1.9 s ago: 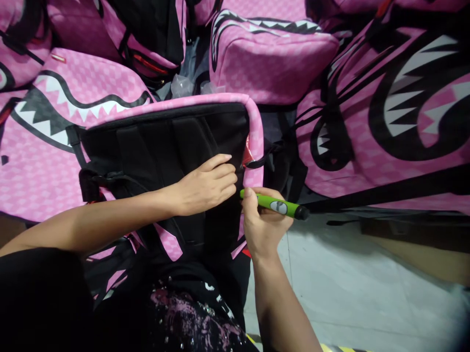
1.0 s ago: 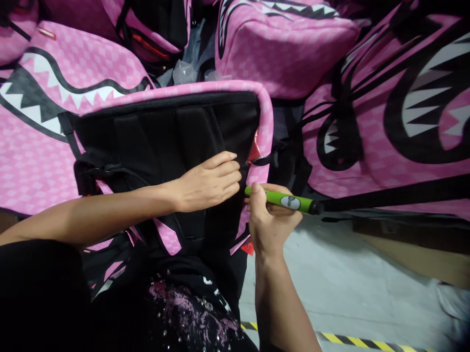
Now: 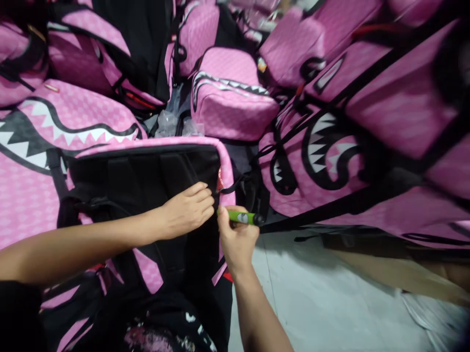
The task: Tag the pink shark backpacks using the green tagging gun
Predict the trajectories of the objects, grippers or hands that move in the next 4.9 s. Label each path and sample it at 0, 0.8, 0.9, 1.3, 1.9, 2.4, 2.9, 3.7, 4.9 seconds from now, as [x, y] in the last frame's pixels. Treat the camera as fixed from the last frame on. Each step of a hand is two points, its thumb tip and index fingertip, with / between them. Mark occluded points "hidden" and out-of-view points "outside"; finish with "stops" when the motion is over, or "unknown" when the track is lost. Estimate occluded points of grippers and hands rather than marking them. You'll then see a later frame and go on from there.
green pen-shaped tagging tool: [242, 217] hidden hidden [215, 268] [210, 267] [216, 268] [210, 262] [208, 252] [195, 222]
pink shark backpack with black back: [147, 215] [140, 331] outside [196, 292] [188, 270] [184, 253] [185, 242] [209, 231] [195, 248]
left hand: [205, 212]/[202, 213] [218, 306]/[201, 288] [238, 343]/[209, 310] [185, 258]/[185, 238] [170, 256]/[167, 245] [164, 255]/[160, 238] [158, 252]/[140, 236] [165, 227]/[202, 191] [178, 196]/[192, 173]

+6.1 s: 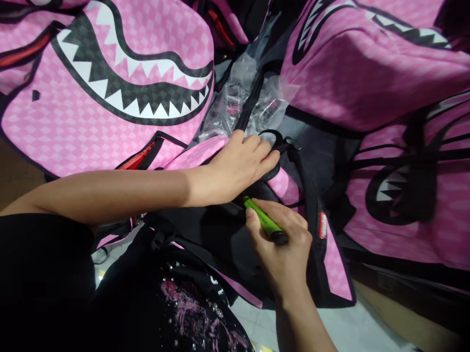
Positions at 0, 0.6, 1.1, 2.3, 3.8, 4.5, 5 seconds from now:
green pen-shaped tagging tool: [265, 220] [262, 218] [257, 215] [246, 220] [235, 210] stops
pink shark backpack with black back: [242, 235] [245, 236] [246, 240] [254, 250] [255, 236] [254, 232] [253, 231]
left hand: [240, 172]/[275, 153] [242, 175]/[277, 152] [232, 188]/[280, 151] [202, 176]/[256, 146] [204, 166]/[254, 147] [202, 170]/[254, 146] [203, 170]/[255, 146]
right hand: [246, 209]/[247, 203] [247, 209]/[247, 202] [247, 206]/[242, 201] [232, 214]/[229, 203] [219, 204]/[218, 194] [222, 208]/[220, 198] [222, 208]/[218, 197]

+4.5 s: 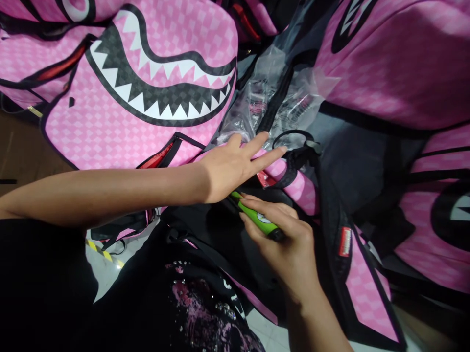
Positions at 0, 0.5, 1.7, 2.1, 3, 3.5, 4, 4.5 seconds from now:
green pen-shaped tagging tool: [257, 217] [259, 218] outside [276, 109] [271, 128] [269, 137] [290, 223] [241, 212]
pink shark backpack with black back: [279, 244] [278, 244] [270, 243] [243, 226] [229, 228] [236, 238] [243, 259] [236, 255]
left hand: [221, 173]/[282, 149] [221, 173]/[283, 149] [200, 203]/[237, 193] [206, 217]/[238, 205] [197, 207]/[233, 196] [197, 197]/[237, 184] [200, 186]/[248, 165] [188, 188]/[226, 151]
right hand: [242, 215]/[240, 204] [242, 214]/[238, 203] [434, 175]/[431, 147] [265, 123]/[247, 116] [244, 142]/[250, 136] [278, 141]/[270, 143] [260, 214]/[259, 213] [245, 215]/[229, 212]

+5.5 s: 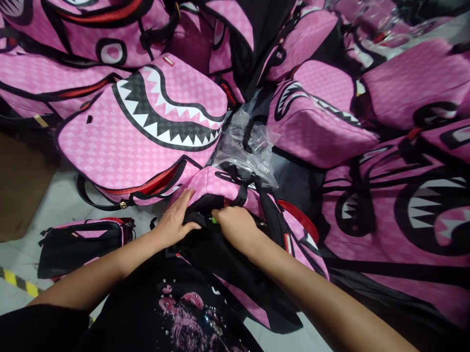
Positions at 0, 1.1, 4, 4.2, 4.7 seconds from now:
green pen-shaped tagging tool: [215, 219] [198, 210] [331, 164] [356, 140] [369, 124]
pink shark backpack with black back: [239, 244] [238, 241] [425, 53] outside outside
pink checkered shark backpack: [319, 115] [319, 115] [329, 129] [364, 86] [402, 54]
left hand: [198, 223]/[194, 188] [195, 221]/[189, 190] [335, 132]/[366, 110] [364, 93]/[427, 20] [401, 62]/outside
right hand: [222, 220]/[216, 223] [201, 216]/[201, 212] [356, 143]/[347, 156] [374, 121]/[371, 122] [408, 101]/[407, 103]

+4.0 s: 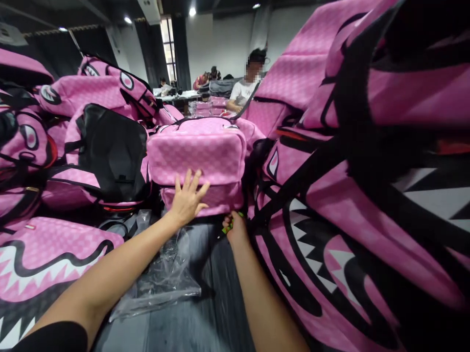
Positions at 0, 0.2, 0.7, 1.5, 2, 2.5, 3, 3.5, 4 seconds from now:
green pen-shaped tagging tool: [229, 226] [213, 211] [214, 193] [221, 181] [227, 212] [237, 256] [172, 287] outside outside
pink shark backpack with black back: [197, 153] [180, 121] [188, 107] [175, 140] [174, 141] [185, 163] stops
pink shark backpack with black back: [48, 279] [48, 279] [48, 279] [48, 279] [48, 279] [48, 279] [12, 320] [70, 340] outside
pink checkered shark backpack: [206, 198] [192, 172] [194, 151] [201, 142] [202, 144] [211, 202] [202, 208] stops
left hand: [207, 202]/[209, 182] [194, 177]/[183, 141] [193, 158]/[175, 118] [197, 173]/[200, 148] [199, 172]/[202, 152] [184, 231]/[191, 208] outside unknown
right hand: [229, 200]/[234, 211] [209, 196]/[213, 192] [213, 177]/[223, 169] [216, 177]/[222, 167] [216, 176]/[218, 173] [222, 238]/[223, 233] [169, 315]/[158, 289] outside outside

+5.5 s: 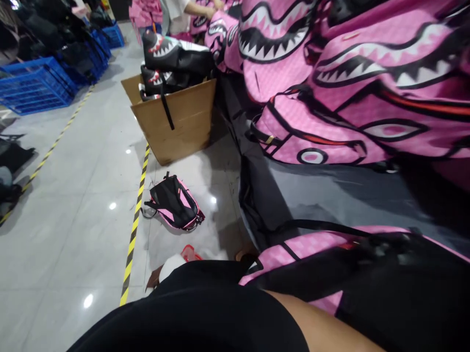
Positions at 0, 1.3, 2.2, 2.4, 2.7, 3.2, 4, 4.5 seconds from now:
pink shark backpack with black back: hidden [309, 297] [320, 295] [326, 291] [333, 289] [324, 291] outside outside

